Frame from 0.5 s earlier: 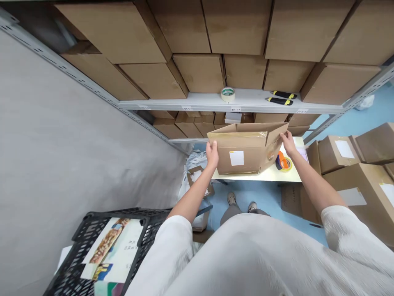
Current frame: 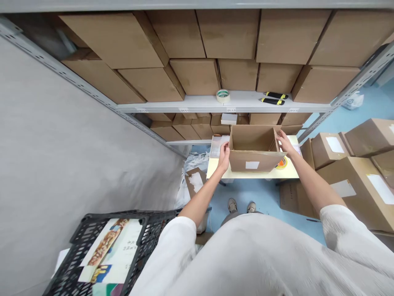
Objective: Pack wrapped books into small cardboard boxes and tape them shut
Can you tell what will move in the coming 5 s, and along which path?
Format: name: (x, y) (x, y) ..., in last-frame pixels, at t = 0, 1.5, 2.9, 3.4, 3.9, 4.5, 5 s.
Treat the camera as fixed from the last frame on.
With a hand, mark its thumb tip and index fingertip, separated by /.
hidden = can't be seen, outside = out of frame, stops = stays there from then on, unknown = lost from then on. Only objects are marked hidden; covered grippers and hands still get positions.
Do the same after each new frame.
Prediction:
blue and orange tape dispenser: (281, 163) (281, 163) (281, 160) (277, 161) (283, 151) (264, 144) (264, 145)
left hand: (226, 146)/(229, 143) (239, 150)/(229, 141) (247, 155)/(250, 149) (250, 158)/(249, 148) (246, 153)/(250, 149) stops
right hand: (274, 137)/(276, 129) (280, 138)/(274, 142) (278, 160)/(276, 160) (273, 162)/(275, 163) (288, 150)/(288, 153) (271, 136)/(268, 139) (268, 151)/(264, 142)

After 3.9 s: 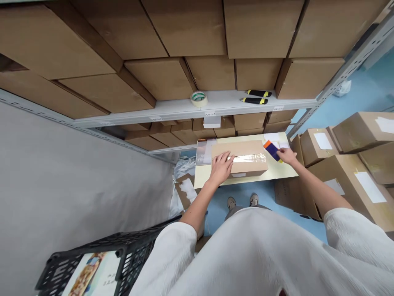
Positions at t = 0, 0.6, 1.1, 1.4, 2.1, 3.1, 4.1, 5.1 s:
blue and orange tape dispenser: (273, 150) (244, 151) (242, 152) (245, 152) (242, 154) (232, 155) stops
left hand: (231, 163)/(236, 157) (231, 163)/(236, 156) (231, 163)/(235, 156) (227, 155)/(231, 151) (229, 154)/(221, 146) (207, 159)/(199, 156) (214, 161)/(209, 158) (230, 169)/(222, 143)
right hand: (277, 152)/(277, 154) (255, 144)/(252, 146) (253, 161)/(249, 150) (259, 159)/(251, 150) (258, 160)/(251, 152) (248, 160)/(245, 151) (245, 160)/(244, 151) (245, 161)/(242, 152)

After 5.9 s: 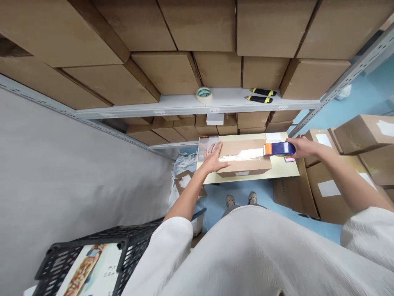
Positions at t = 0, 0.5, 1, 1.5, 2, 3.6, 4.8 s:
blue and orange tape dispenser: (280, 149) (291, 149) (279, 150) (281, 148) (282, 154) (273, 164) (273, 164)
left hand: (229, 164)/(222, 142) (228, 164)/(222, 141) (230, 163)/(222, 141) (232, 164)/(222, 141) (232, 164)/(225, 141) (238, 155)/(223, 140) unknown
right hand: (290, 157)/(289, 149) (301, 154)/(298, 148) (285, 155)/(284, 149) (282, 155)/(280, 147) (280, 153)/(284, 154) (253, 152)/(263, 137) (260, 146)/(261, 142)

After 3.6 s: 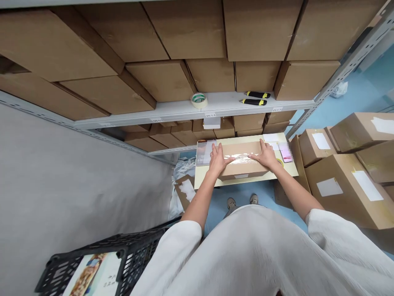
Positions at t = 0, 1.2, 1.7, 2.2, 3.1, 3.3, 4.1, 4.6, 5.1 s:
small cardboard box: (243, 160) (240, 154) (238, 150) (237, 152) (238, 156) (239, 152) (236, 148) stops
right hand: (249, 155)/(260, 139) (257, 148)/(259, 144) (264, 144)/(264, 140) (268, 146)/(263, 144) (255, 156)/(253, 139) (253, 150)/(252, 135) (250, 144)/(252, 134) stops

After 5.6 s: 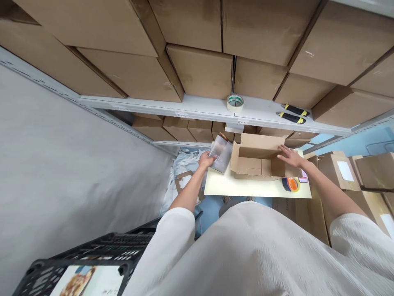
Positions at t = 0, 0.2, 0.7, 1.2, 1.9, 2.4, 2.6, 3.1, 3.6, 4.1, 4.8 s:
small cardboard box: (260, 159) (260, 158) (258, 163) (264, 162) (262, 163) (262, 164) (261, 163) (260, 165) (253, 164) (250, 162) (249, 161)
wrapped book: (220, 153) (214, 146) (269, 151) (277, 172) (277, 172) (277, 172) (277, 172) hidden hidden hidden hidden
left hand: (218, 155)/(214, 154) (207, 152)/(202, 150) (253, 150)/(247, 147) (240, 143)/(242, 141) (235, 179)/(243, 170) (246, 183)/(245, 173) (245, 178)/(242, 169) (242, 159)/(235, 154) (234, 159)/(231, 154) (239, 162)/(239, 160) (238, 162)/(239, 159)
right hand: (278, 157)/(277, 145) (278, 155)/(277, 145) (285, 159)/(278, 146) (297, 154)/(292, 146) (285, 159)/(283, 149) (282, 159)/(282, 148) (278, 160)/(280, 149) (283, 160)/(280, 157) (271, 162)/(272, 155) (268, 161)/(268, 154) (283, 183)/(287, 184)

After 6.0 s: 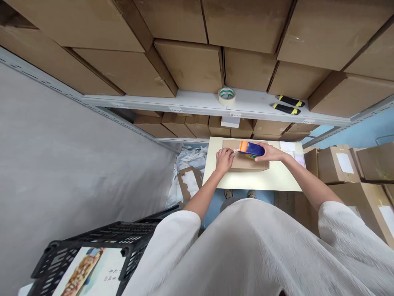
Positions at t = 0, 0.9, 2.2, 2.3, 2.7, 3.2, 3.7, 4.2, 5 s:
blue and orange tape dispenser: (252, 150) (255, 152) (241, 150) (240, 150) (240, 151) (240, 151) (241, 151) (274, 152) (294, 153)
left hand: (233, 155)/(235, 153) (244, 151)/(238, 145) (215, 152)/(209, 149) (216, 153)/(211, 149) (219, 154)/(216, 151) (221, 156)/(218, 153) (232, 159)/(231, 145) stops
right hand: (254, 159)/(252, 148) (264, 160)/(260, 152) (256, 157)/(254, 149) (256, 157)/(254, 149) (256, 157)/(254, 149) (256, 157)/(254, 150) (255, 157)/(252, 149) (284, 158)/(280, 153) (300, 159)/(297, 154)

